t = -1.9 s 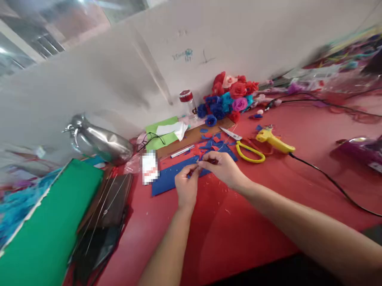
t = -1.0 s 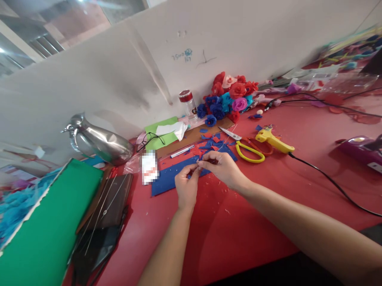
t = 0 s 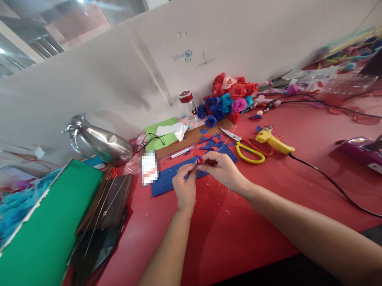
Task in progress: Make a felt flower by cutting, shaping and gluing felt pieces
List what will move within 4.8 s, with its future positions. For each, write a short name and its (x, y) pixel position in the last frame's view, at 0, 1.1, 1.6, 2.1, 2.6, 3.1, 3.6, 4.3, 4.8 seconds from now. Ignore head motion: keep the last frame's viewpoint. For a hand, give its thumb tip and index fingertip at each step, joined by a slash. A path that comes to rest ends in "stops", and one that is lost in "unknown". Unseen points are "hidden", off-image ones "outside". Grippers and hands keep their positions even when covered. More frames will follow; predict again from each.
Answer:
small red and blue felt flower piece: (198, 162) (197, 163) (196, 163) (196, 162) (196, 162) (190, 161) (185, 162) (194, 161) (198, 163)
left hand: (197, 167)/(198, 166) (199, 167)/(200, 167) (199, 168)/(200, 171) (199, 169)/(200, 170) (201, 169)/(202, 168) (197, 164)/(193, 165) (190, 162)/(188, 162) (195, 165)/(196, 166) (200, 166)/(200, 166)
right hand: (198, 167)/(200, 167) (198, 164)/(199, 166) (198, 165)/(197, 170) (197, 165)/(196, 169) (199, 164)/(198, 169) (197, 166)/(195, 166) (212, 148)/(210, 154) (205, 165)/(198, 163) (204, 172)/(194, 171)

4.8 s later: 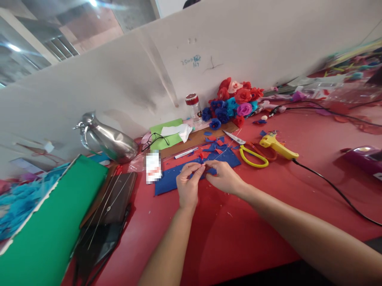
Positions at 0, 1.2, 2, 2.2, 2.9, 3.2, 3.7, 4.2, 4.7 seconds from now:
small red and blue felt flower piece: (202, 164) (199, 165) (198, 162) (199, 162) (201, 163) (194, 163) (200, 163) (206, 163) (212, 168)
left hand: (204, 167)/(203, 168) (199, 163)/(201, 165) (201, 166)/(203, 168) (202, 166)/(203, 168) (204, 166)/(204, 170) (196, 164)/(198, 166) (206, 167)/(206, 170) (212, 170)/(212, 175) (216, 171)/(217, 175)
right hand: (207, 174)/(197, 172) (205, 171)/(198, 171) (205, 171)/(195, 170) (206, 171)/(196, 171) (206, 170)/(201, 173) (209, 169)/(204, 171) (210, 166)/(202, 163) (213, 174)/(209, 178) (212, 179)/(211, 182)

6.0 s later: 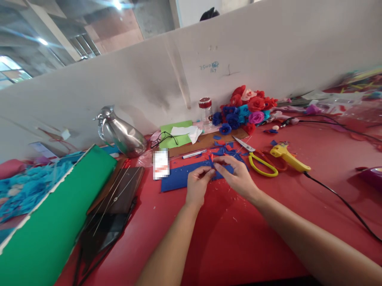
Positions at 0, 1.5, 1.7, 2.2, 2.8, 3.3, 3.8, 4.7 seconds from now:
left hand: (217, 170)/(215, 173) (219, 173)/(222, 174) (219, 173)/(222, 173) (218, 171)/(223, 175) (219, 171)/(223, 176) (220, 173)/(224, 176) (219, 173)/(223, 175) (215, 170)/(219, 170)
right hand: (216, 164)/(212, 163) (213, 165)/(216, 173) (213, 164)/(213, 171) (213, 165)/(214, 171) (214, 165)/(216, 174) (214, 163)/(214, 170) (216, 163)/(213, 168) (212, 165)/(211, 172)

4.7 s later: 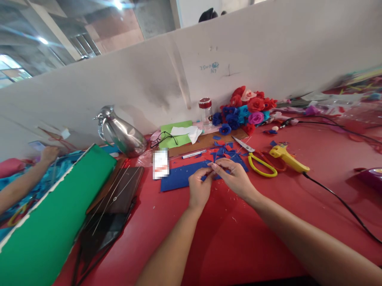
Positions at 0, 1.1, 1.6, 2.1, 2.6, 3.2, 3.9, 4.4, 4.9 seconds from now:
small red and blue felt flower piece: (211, 165) (207, 164) (192, 156) (204, 162) (210, 165) (197, 155) (203, 159) (194, 155) (187, 155)
left hand: (215, 170)/(219, 170) (204, 166)/(206, 164) (199, 164)/(200, 162) (207, 164)/(209, 164) (214, 164)/(215, 165) (199, 158)/(201, 161) (207, 164)/(206, 166) (201, 160)/(199, 161) (193, 158)/(191, 161)
right hand: (212, 165)/(211, 172) (213, 165)/(208, 166) (209, 172)/(202, 174) (259, 156)/(255, 154) (233, 173)/(228, 157) (269, 186)/(269, 194) (206, 177)/(206, 177) (232, 155)/(232, 164) (282, 154)/(280, 164)

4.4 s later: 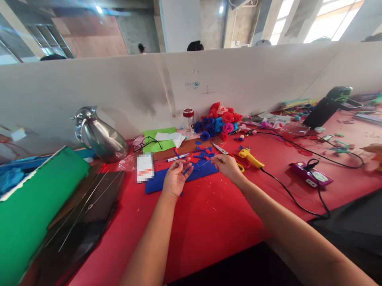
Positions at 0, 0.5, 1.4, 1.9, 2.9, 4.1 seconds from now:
small red and blue felt flower piece: (179, 159) (172, 159) (174, 161) (176, 161) (179, 166) (173, 167)
left hand: (185, 163)/(183, 164) (177, 162)/(176, 165) (185, 162)/(183, 167) (187, 163)/(186, 167) (190, 165)/(191, 167) (187, 168)/(186, 166)
right hand: (211, 158)/(212, 166) (247, 156)/(247, 164) (201, 156)/(198, 156) (198, 155)/(194, 152) (198, 171)/(195, 170) (198, 157)/(199, 156)

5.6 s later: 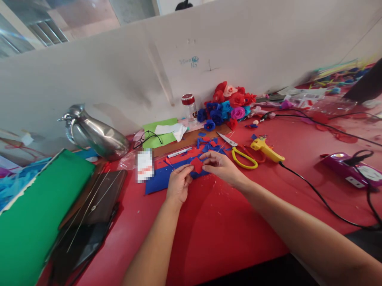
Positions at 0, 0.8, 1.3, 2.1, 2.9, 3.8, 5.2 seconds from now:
small red and blue felt flower piece: (173, 167) (172, 165) (172, 162) (175, 161) (176, 160) (166, 162) hidden
red felt petal: (197, 165) (191, 164) (192, 164) (195, 163) (192, 162) (184, 159) (172, 161)
scissors with yellow and red handles: (238, 150) (238, 150) (238, 150) (238, 150) (249, 149) hidden (217, 178)
left hand: (194, 167)/(192, 168) (195, 165)/(189, 170) (195, 164)/(188, 166) (197, 164)/(191, 166) (196, 163)/(192, 165) (186, 158)/(180, 159) (171, 154)/(170, 159)
right hand: (203, 168)/(200, 161) (212, 160)/(209, 159) (261, 153)/(260, 151) (243, 156)/(244, 149) (247, 150)/(248, 140) unknown

